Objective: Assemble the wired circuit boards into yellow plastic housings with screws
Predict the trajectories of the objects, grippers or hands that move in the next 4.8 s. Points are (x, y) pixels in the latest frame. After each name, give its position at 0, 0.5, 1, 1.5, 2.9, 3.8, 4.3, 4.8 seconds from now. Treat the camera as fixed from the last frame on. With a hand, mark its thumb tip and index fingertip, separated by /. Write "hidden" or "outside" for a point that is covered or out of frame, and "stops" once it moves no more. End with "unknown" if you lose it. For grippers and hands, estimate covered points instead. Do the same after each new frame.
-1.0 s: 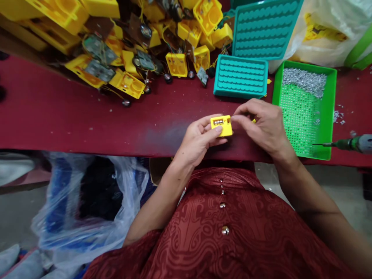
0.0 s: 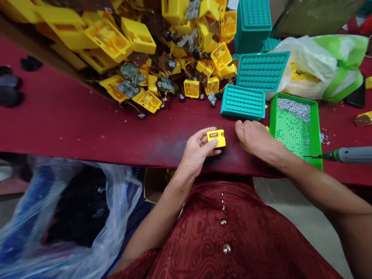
closed yellow plastic housing: (216, 139) (220, 136) (212, 133) (211, 134) (225, 144) (226, 147) (234, 149) (254, 153)
small yellow battery cover: (238, 130) (232, 129) (237, 136) (231, 138) (227, 141) (227, 142) (234, 148) (253, 151)
grey electric screwdriver: (352, 155) (352, 155) (352, 155) (352, 155) (352, 155) (352, 155) (352, 155) outside
left hand: (222, 139)/(216, 129) (224, 137)/(218, 126) (217, 135)/(210, 123) (215, 135)/(208, 124) (224, 148)/(227, 133) (230, 144)/(227, 137) (246, 154)/(238, 144) (263, 157)/(251, 144)

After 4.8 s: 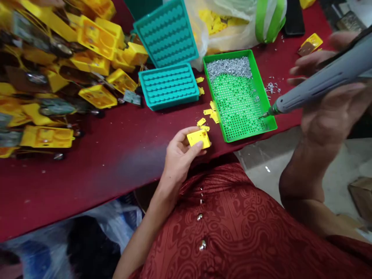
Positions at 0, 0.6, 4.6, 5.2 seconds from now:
grey electric screwdriver: (328, 78) (295, 63) (206, 146) (206, 146)
teal dimpled tray lid: (169, 84) (169, 84) (169, 84) (153, 69)
left hand: (206, 141)/(196, 130) (207, 138)/(198, 130) (117, 183)/(129, 183) (107, 105)/(110, 98)
right hand: (340, 78)/(301, 58) (301, 56)/(276, 54) (163, 88)/(170, 85) (165, 70)/(166, 71)

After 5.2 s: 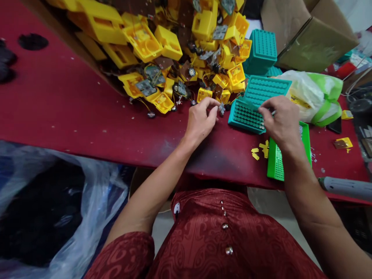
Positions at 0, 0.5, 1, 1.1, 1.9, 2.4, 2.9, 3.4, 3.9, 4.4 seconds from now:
teal dimpled tray lid: (253, 106) (262, 77) (257, 85) (257, 85) (257, 85) (261, 86) (274, 82) (260, 98) (280, 62) (227, 59)
left hand: (213, 108)/(219, 106) (209, 113)/(217, 110) (209, 112)/(216, 109) (209, 112)/(216, 108) (212, 112)/(217, 109) (210, 114)/(216, 112) (211, 115)/(216, 113) (211, 116)/(214, 115) (259, 77)/(251, 80) (223, 60)/(222, 56)
right hand: (260, 111)/(258, 111) (265, 85)/(270, 73) (241, 125)/(243, 122) (244, 124)/(243, 122) (243, 123)/(244, 124) (272, 87)/(280, 87) (289, 84)/(284, 85) (266, 99)/(271, 92) (284, 67)/(277, 71) (278, 74)/(272, 76)

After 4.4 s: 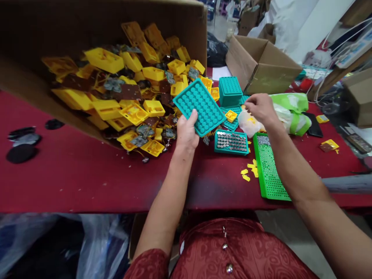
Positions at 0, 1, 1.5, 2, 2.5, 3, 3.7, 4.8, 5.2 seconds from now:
teal dimpled tray lid: (199, 107) (198, 112) (209, 118) (243, 117) stops
open yellow plastic housing: (231, 115) (231, 115) (231, 115) (231, 115) (228, 120) (233, 106) (185, 197) (190, 174) (188, 177)
wired circuit board with buzzer: hidden hidden hidden hidden hidden hidden (201, 186) (201, 161) (202, 160)
left hand: (196, 108)/(195, 106) (195, 109)/(194, 108) (209, 113)/(208, 113) (204, 116)/(207, 116) (201, 147)/(198, 147) (212, 154)/(211, 153) (197, 196)/(195, 181) (195, 177)/(188, 165) (197, 181)/(192, 168)
right hand: (245, 105)/(241, 107) (230, 116)/(234, 108) (218, 105)/(220, 110) unknown

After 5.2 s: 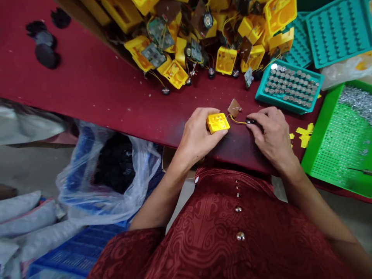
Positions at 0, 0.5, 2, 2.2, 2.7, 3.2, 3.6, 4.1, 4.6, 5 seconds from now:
open yellow plastic housing: (218, 122) (231, 126) (247, 142) (245, 140) (244, 144) (257, 122) (253, 122) (245, 138) (247, 139) (243, 142)
wired circuit board with buzzer: (234, 108) (236, 109) (234, 125) (234, 126) (232, 125) (270, 108) (262, 118) (251, 140) (246, 123) (240, 124)
left hand: (223, 131)/(220, 114) (238, 129)/(231, 120) (249, 136)/(248, 142) (239, 130)/(252, 141) (252, 155)/(242, 137) (241, 139)/(259, 121) (248, 122)/(255, 106) (245, 138)/(240, 127) (241, 135)/(247, 137) (240, 141)/(242, 139)
right hand: (250, 122)/(245, 118) (261, 122)/(256, 120) (262, 132)/(258, 131) (265, 129)/(261, 126) (265, 131)/(261, 130) (274, 131)/(271, 127) (274, 132)/(268, 130) (273, 130)/(268, 128) (282, 123)/(273, 120) (269, 133)/(263, 132)

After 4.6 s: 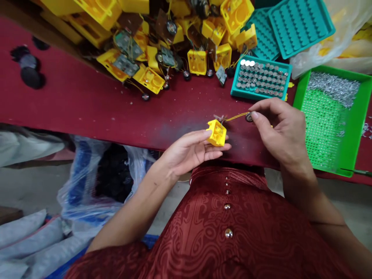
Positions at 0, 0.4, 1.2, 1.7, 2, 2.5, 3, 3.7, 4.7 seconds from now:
open yellow plastic housing: (217, 133) (216, 136) (229, 133) (229, 135) (229, 135) (230, 137) (224, 152) (207, 141) (218, 143)
wired circuit board with buzzer: (220, 119) (220, 121) (223, 118) (222, 120) (224, 120) (230, 117) (233, 129) (220, 151) (221, 145)
left hand: (215, 130)/(221, 132) (216, 136)/(219, 134) (228, 129)/(233, 121) (231, 132)/(233, 123) (242, 139)/(233, 124) (248, 141)/(237, 127) (232, 159)/(233, 142) (216, 147)/(215, 127) (218, 144)/(223, 128)
right hand: (252, 114)/(245, 113) (248, 126)/(243, 126) (236, 135)/(233, 135) (236, 138)/(231, 136) (239, 137)/(239, 135) (257, 125)/(256, 124) (239, 134)/(236, 120) (226, 151)/(218, 157) (230, 145)/(221, 147)

